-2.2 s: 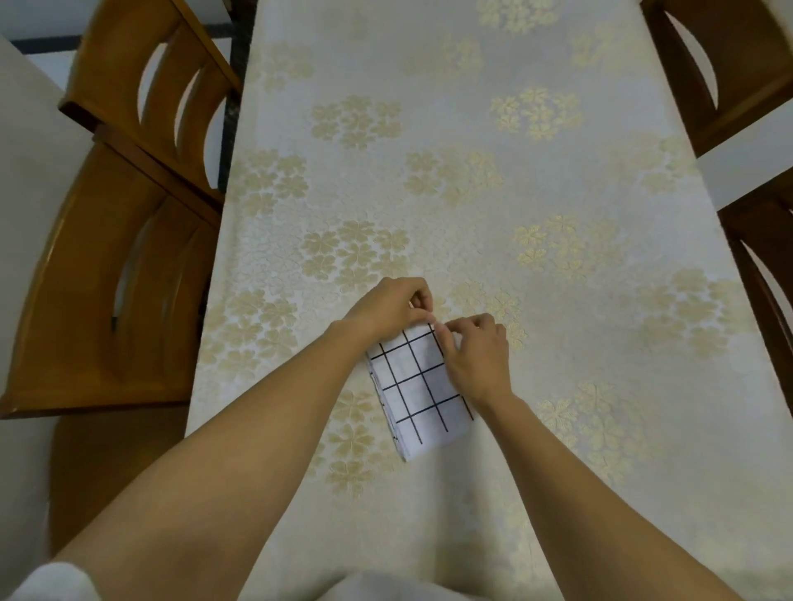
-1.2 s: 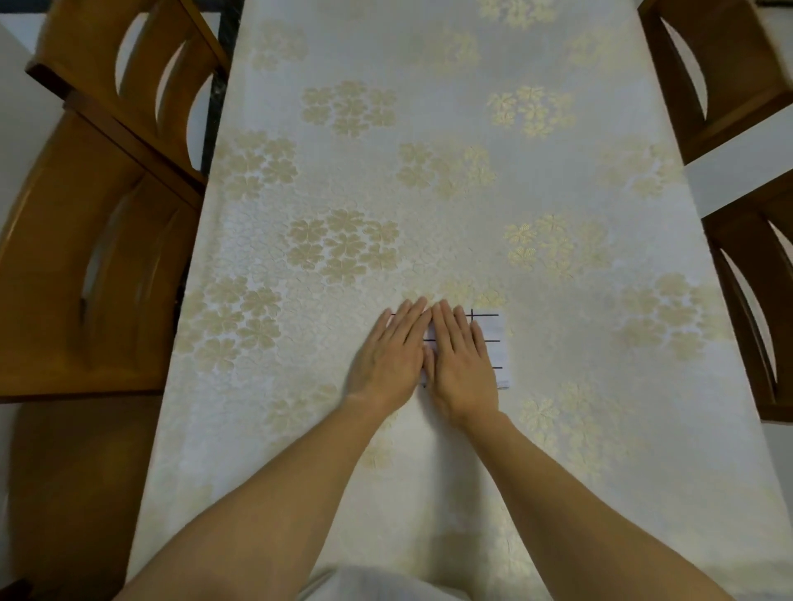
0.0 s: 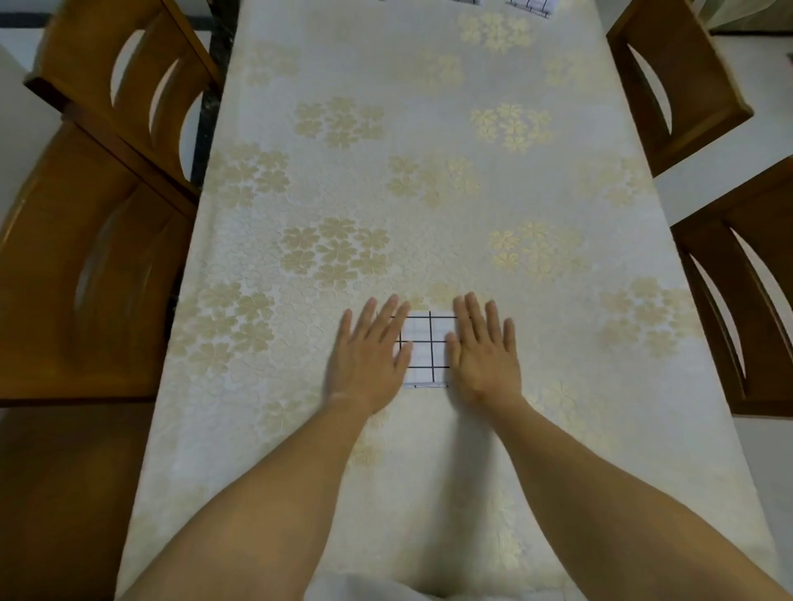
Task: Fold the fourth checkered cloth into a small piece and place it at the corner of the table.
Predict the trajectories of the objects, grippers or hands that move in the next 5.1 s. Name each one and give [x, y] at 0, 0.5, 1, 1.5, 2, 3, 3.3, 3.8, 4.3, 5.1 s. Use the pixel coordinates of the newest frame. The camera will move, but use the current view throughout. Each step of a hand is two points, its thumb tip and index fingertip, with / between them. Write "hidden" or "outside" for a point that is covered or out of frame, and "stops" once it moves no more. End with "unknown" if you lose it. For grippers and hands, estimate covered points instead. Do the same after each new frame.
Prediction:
white checkered cloth: [434, 349] [435, 350] [435, 350] [433, 350] [435, 356] [569, 364] [765, 433] outside outside outside
left hand: [407, 340]/[397, 298] [424, 344]/[427, 304] [405, 335]/[394, 294] [387, 333]/[375, 293] [418, 329]/[401, 315] [507, 307]/[512, 312] [688, 363]/[690, 386] outside outside outside
right hand: [455, 334]/[466, 299] [425, 347]/[435, 311] [483, 334]/[499, 301] [476, 344]/[503, 309] [452, 313]/[463, 296] [660, 337]/[643, 343] outside outside outside outside

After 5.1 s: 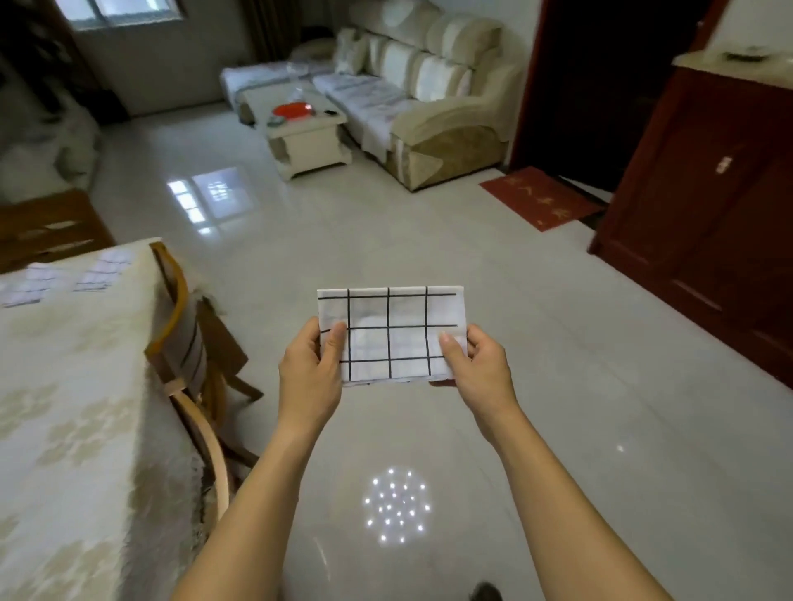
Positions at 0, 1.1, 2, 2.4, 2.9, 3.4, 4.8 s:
white checkered cloth: [392, 335] [241, 181] [146, 128] [111, 119] [54, 95] outside outside
left hand: [341, 320]/[344, 337] [212, 176]/[210, 168] [120, 126]/[126, 130] [85, 113]/[85, 119] [36, 89]/[36, 92] outside outside
right hand: [445, 337]/[437, 335] [263, 164]/[262, 171] [159, 111]/[158, 116] [123, 102]/[123, 109] [64, 85]/[64, 91] outside outside

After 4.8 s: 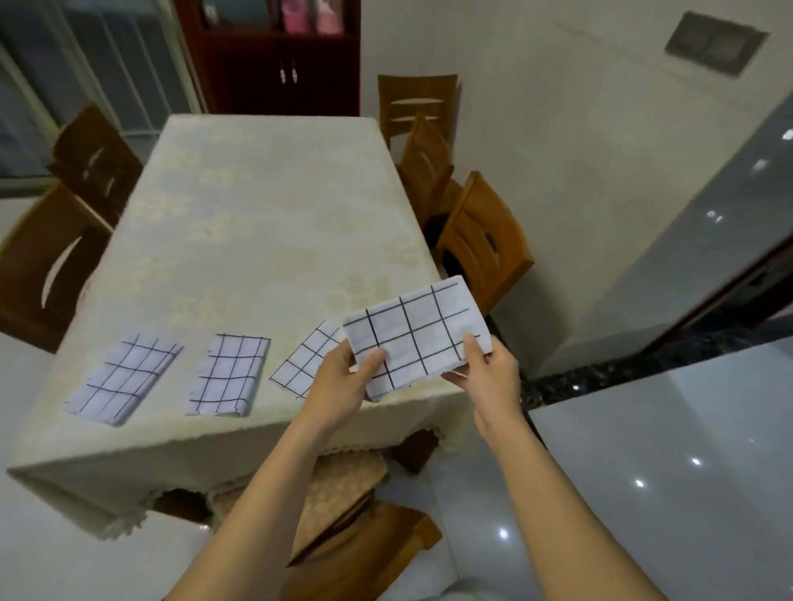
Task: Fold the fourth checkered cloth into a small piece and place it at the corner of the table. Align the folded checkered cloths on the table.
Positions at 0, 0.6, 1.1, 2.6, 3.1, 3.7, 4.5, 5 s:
white checkered cloth: [416, 336] [422, 349] [420, 354] [411, 356] stops
left hand: [381, 346]/[387, 342] [405, 364]/[401, 371] [404, 375]/[380, 375] [169, 535]/[163, 535] [52, 513]/[49, 491] [75, 405]/[80, 381] [93, 411]/[87, 398] [96, 388]/[112, 360]
right hand: [468, 336]/[460, 330] [444, 341]/[442, 338] [443, 337]/[450, 317] [249, 493]/[246, 474] [118, 468]/[130, 425] [97, 419]/[111, 383] [111, 409]/[129, 385] [126, 404]/[133, 367]

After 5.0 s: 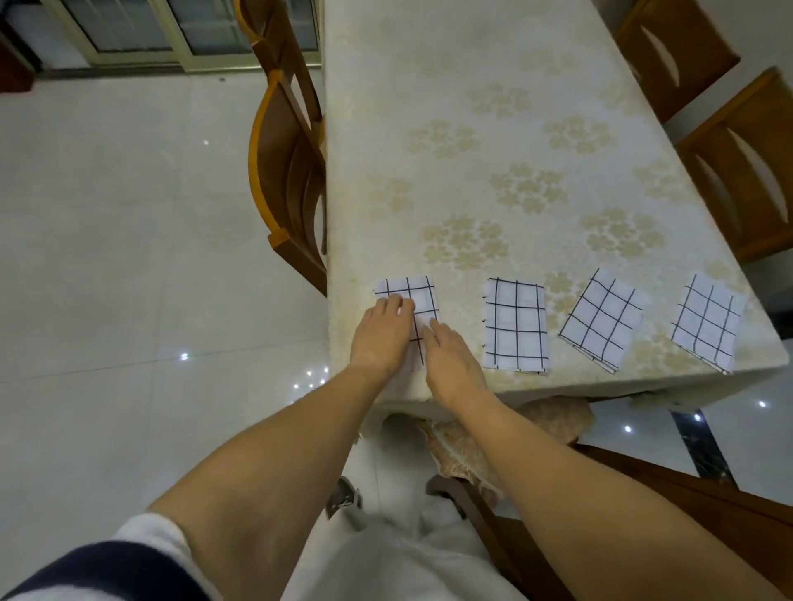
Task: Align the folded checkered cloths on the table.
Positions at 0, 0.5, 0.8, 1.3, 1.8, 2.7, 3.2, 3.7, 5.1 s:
white checkered cloth: [515, 325] [515, 325] [515, 325] [488, 318] [492, 317] [488, 315] [500, 314] [516, 294] [516, 294]
white checkered cloth: [603, 320] [603, 320] [603, 320] [603, 320] [603, 320] [603, 320] [603, 320] [601, 315] [561, 317]
left hand: [396, 334]/[407, 305] [419, 326]/[425, 287] [482, 293]/[492, 269] [472, 275]/[464, 265] [467, 279]/[461, 274] [502, 306]/[508, 282] [534, 328]/[517, 276] [598, 284]/[593, 261] [538, 283]/[574, 260]
right hand: [440, 356]/[434, 316] [449, 380]/[439, 338] [521, 353]/[521, 325] [522, 356]/[511, 317] [518, 342]/[514, 309] [509, 345]/[511, 311] [559, 356]/[558, 336] [599, 362]/[590, 325] [549, 333]/[562, 309]

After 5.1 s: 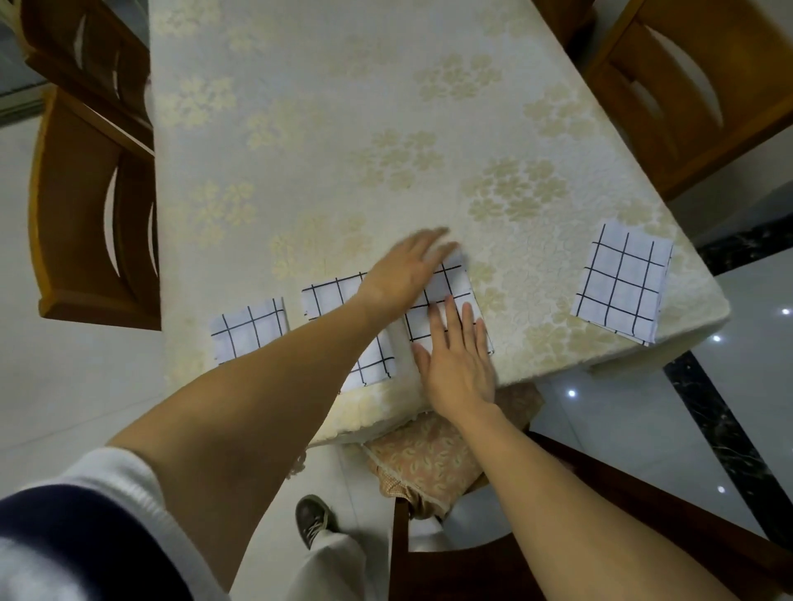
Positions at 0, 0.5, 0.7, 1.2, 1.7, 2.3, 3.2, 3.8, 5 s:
white checkered cloth: [623, 281] [623, 281] [623, 281] [625, 280] [554, 285] [546, 279] [541, 284] [536, 280] [536, 280]
left hand: [410, 277]/[446, 241] [465, 295]/[466, 257] [523, 279]/[522, 242] [614, 232]/[592, 242] [530, 264]/[500, 237] [524, 253]/[496, 239] [536, 256]/[551, 232] [457, 249]/[460, 215] [410, 262]/[408, 227]
right hand: [420, 340]/[440, 304] [473, 336]/[502, 310] [549, 305]/[592, 279] [574, 308]/[603, 285] [534, 305]/[542, 284] [519, 291]/[542, 263] [514, 289]/[561, 262] [460, 329]/[488, 288] [399, 344]/[433, 301]

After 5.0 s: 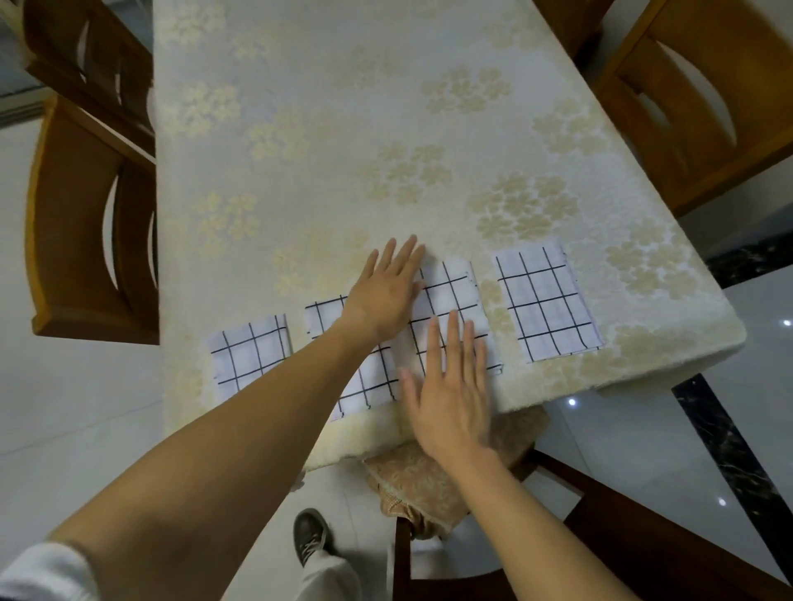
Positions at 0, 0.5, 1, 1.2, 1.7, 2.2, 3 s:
white checkered cloth: [253, 364] [253, 364] [250, 382] [253, 377] [255, 368] stops
left hand: [417, 281]/[416, 244] [358, 310]/[354, 274] [269, 334]/[265, 298] [272, 327]/[271, 291] [322, 328]/[322, 284] [396, 348]/[386, 302] [408, 331]/[393, 286]
right hand: [406, 367]/[441, 322] [332, 404]/[370, 357] [255, 445]/[280, 391] [261, 433]/[283, 384] [329, 381]/[342, 343] [417, 351]/[438, 314] [502, 324]/[522, 290]

